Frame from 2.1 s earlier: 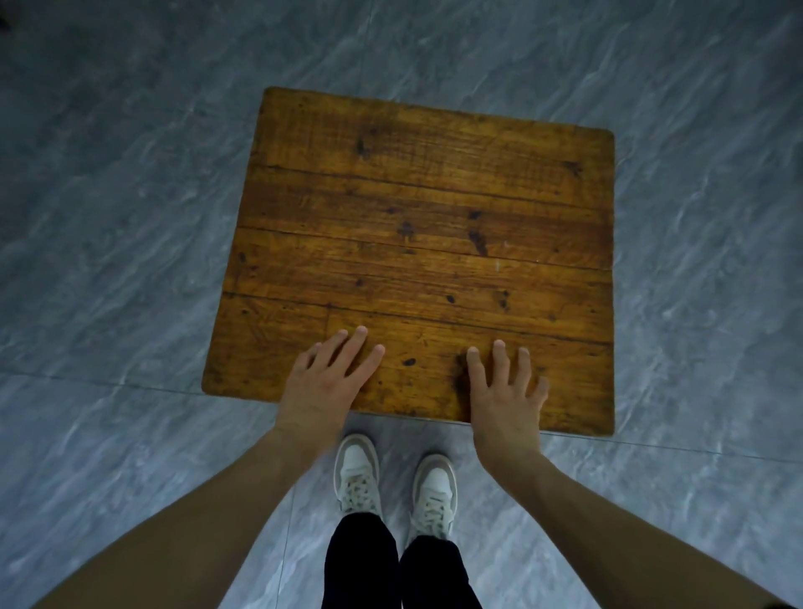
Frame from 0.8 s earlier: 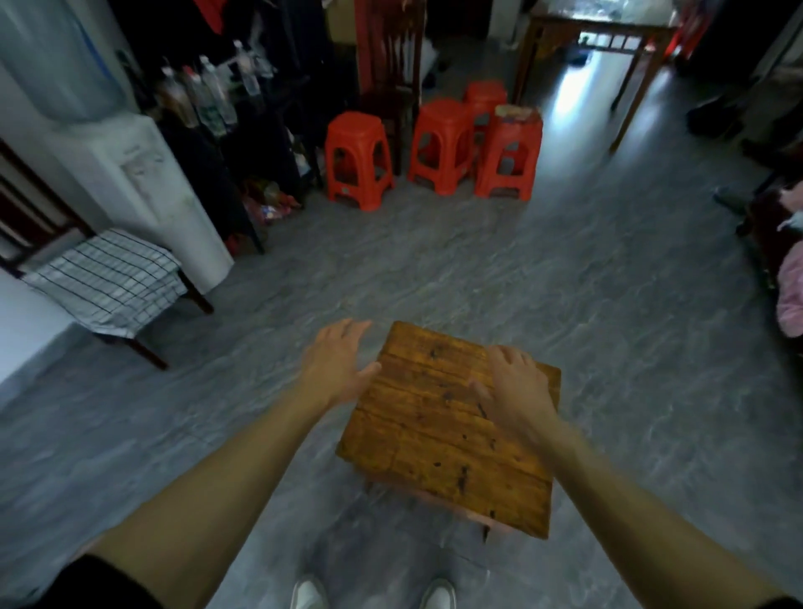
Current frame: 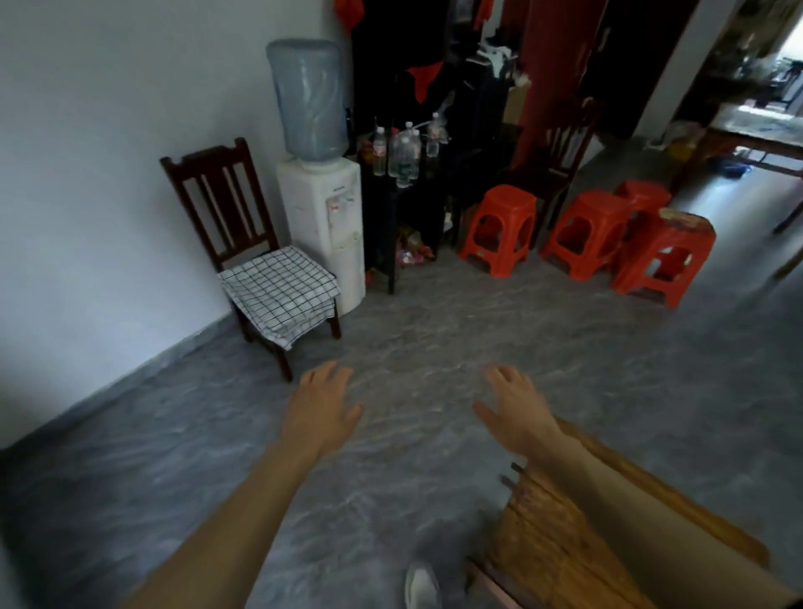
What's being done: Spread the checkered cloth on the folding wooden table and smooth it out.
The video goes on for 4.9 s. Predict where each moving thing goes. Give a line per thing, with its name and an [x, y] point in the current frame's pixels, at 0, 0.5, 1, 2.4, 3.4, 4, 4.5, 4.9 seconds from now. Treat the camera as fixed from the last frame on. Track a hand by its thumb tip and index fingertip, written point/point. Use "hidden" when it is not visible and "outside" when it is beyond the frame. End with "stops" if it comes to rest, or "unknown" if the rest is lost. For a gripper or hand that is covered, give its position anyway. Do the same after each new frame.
white checkered cloth: [281, 293] [281, 293] [281, 293] [281, 293] [281, 287] [283, 264] [287, 220] [344, 217]
left hand: [362, 402]/[349, 365] [312, 318]/[305, 297] [275, 278]/[268, 267] [261, 331]/[267, 313] [262, 293]/[263, 290] [260, 220]/[259, 222] [269, 146]/[268, 149] [322, 149]/[319, 153]
right hand: [473, 398]/[483, 366] [382, 289]/[387, 271] [327, 253]/[333, 244] [292, 319]/[283, 302] [290, 293]/[289, 293] [290, 229]/[294, 232] [308, 162]/[316, 164] [358, 173]/[360, 177]

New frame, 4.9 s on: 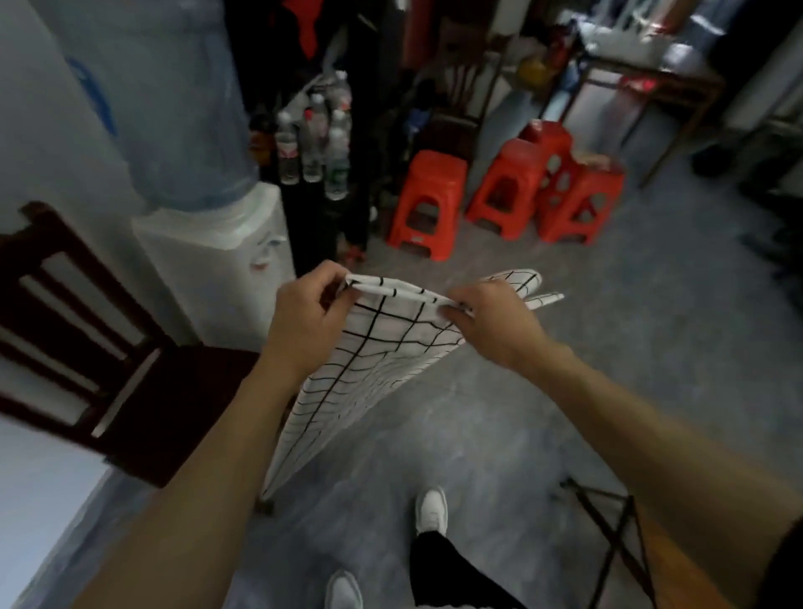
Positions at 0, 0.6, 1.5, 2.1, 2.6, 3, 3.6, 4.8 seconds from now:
white checkered cloth: [376, 352] [749, 481] outside outside outside outside outside outside
left hand: [360, 286]/[354, 294] outside outside outside outside outside outside outside
right hand: [443, 310]/[455, 320] outside outside outside outside outside outside outside

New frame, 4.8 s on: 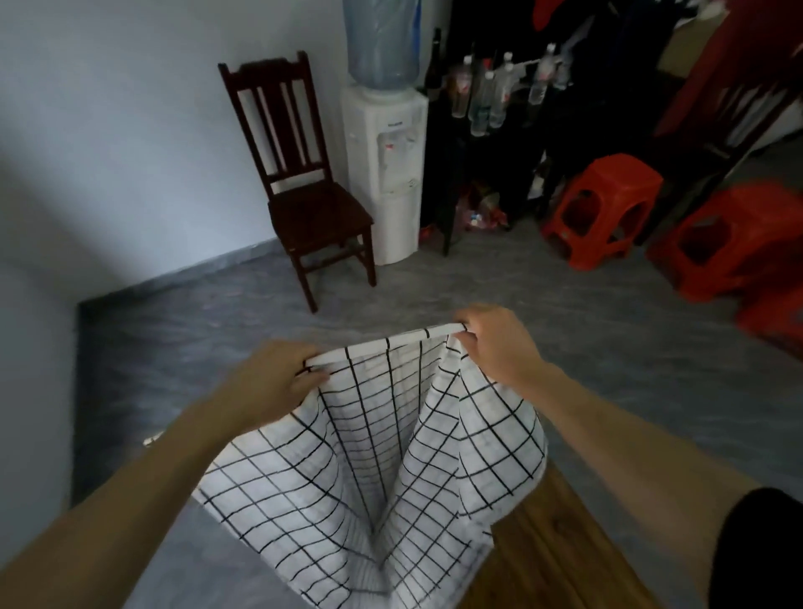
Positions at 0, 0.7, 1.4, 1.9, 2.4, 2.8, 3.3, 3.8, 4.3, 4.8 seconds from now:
white checkered cloth: [383, 465] [416, 307] [593, 512] outside outside outside outside outside outside outside
left hand: [333, 374]/[324, 376] [354, 302]/[334, 293] outside/[535, 600] outside outside outside outside outside outside outside
right hand: [452, 330]/[454, 325] [478, 214]/[467, 213] [710, 461]/[690, 463] outside outside outside outside outside outside outside

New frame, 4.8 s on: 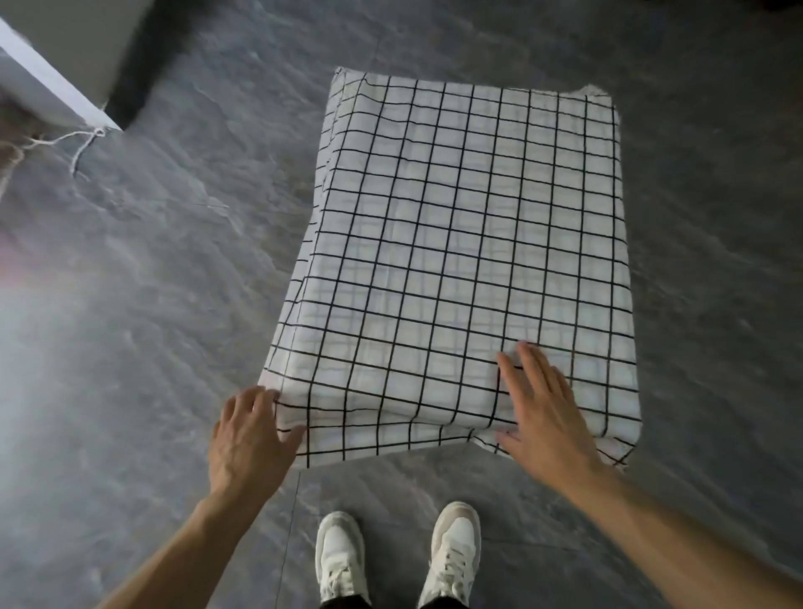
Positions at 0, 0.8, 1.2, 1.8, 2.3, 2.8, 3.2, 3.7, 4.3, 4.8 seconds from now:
white checkered cloth: [467, 264] [467, 259] [447, 274] [447, 274] [447, 274] [447, 274] [447, 274] [447, 274] [471, 221] [463, 188]
left hand: [303, 428]/[277, 395] [267, 447]/[262, 455] [307, 388]/[297, 348] [474, 211]/[459, 179] [503, 170]/[507, 113] [494, 162]/[501, 110] [408, 112]/[385, 68] [377, 72]/[361, 47] [331, 55]/[321, 90] [414, 91]/[420, 76]
right hand: [492, 439]/[506, 355] [461, 436]/[460, 360] [450, 386]/[465, 334] [535, 223]/[544, 185] [531, 225]/[554, 147] [529, 217]/[551, 144] [515, 204]/[548, 131] [413, 138]/[419, 78] stops

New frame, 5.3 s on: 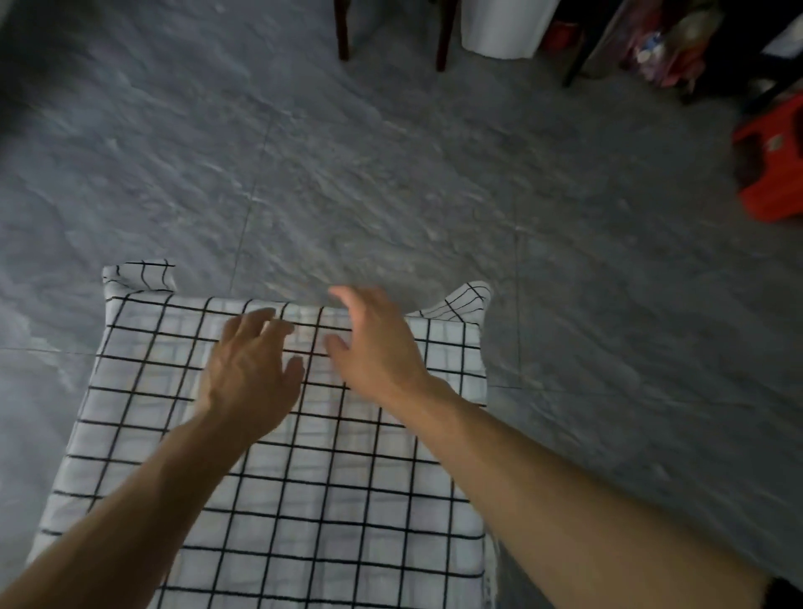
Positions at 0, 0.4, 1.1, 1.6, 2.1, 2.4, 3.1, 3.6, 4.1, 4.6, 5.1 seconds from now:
white checkered cloth: [276, 465] [276, 465] [280, 448] [279, 446] outside stops
left hand: [299, 356]/[288, 320] [428, 369]/[416, 339] [427, 378]/[415, 324] [420, 379]/[403, 313] [395, 384]/[369, 300] [368, 381]/[344, 300] [245, 355]/[234, 294] [156, 352]/[112, 289] [88, 378]/[75, 346] [82, 488]/[70, 437] outside
right hand: [327, 332]/[332, 286] [471, 308]/[469, 308] [467, 277]/[461, 304] [447, 287]/[450, 294] [410, 353]/[410, 311] [350, 339]/[359, 307] [234, 338]/[245, 300] [210, 344]/[229, 298] [145, 357]/[173, 303] [143, 365]/[161, 311] outside/[96, 605]

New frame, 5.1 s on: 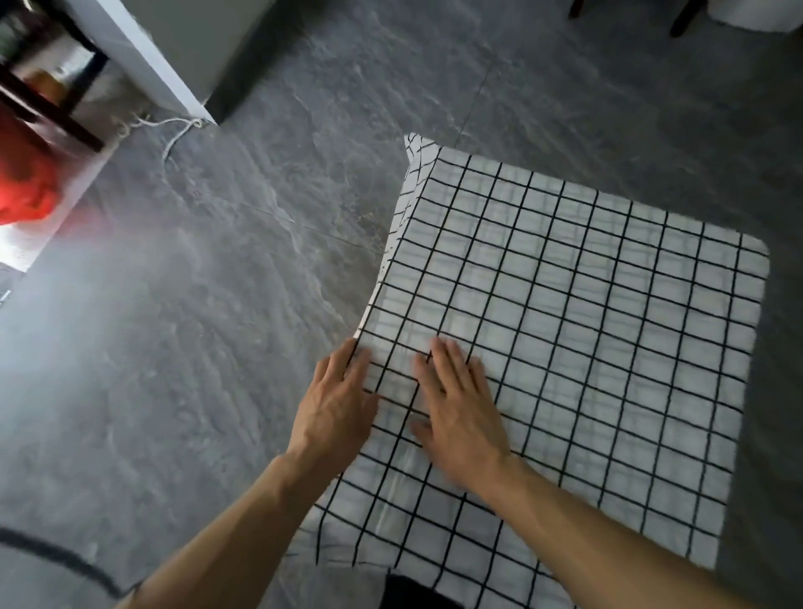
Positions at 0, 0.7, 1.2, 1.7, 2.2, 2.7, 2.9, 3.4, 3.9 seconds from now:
white checkered cloth: [546, 377] [546, 377] [546, 377] [546, 377] [546, 377] [546, 377] [546, 377] [526, 417] [536, 425]
left hand: [373, 394]/[370, 347] [306, 549]/[301, 488] [348, 532]/[350, 465] [415, 581]/[427, 508] [402, 564]/[431, 495] outside/[645, 603] outside/[642, 601] outside outside
right hand: [409, 415]/[420, 350] [347, 569]/[388, 462] [366, 546]/[390, 467] [426, 579]/[451, 511] outside/[621, 578] outside outside outside outside

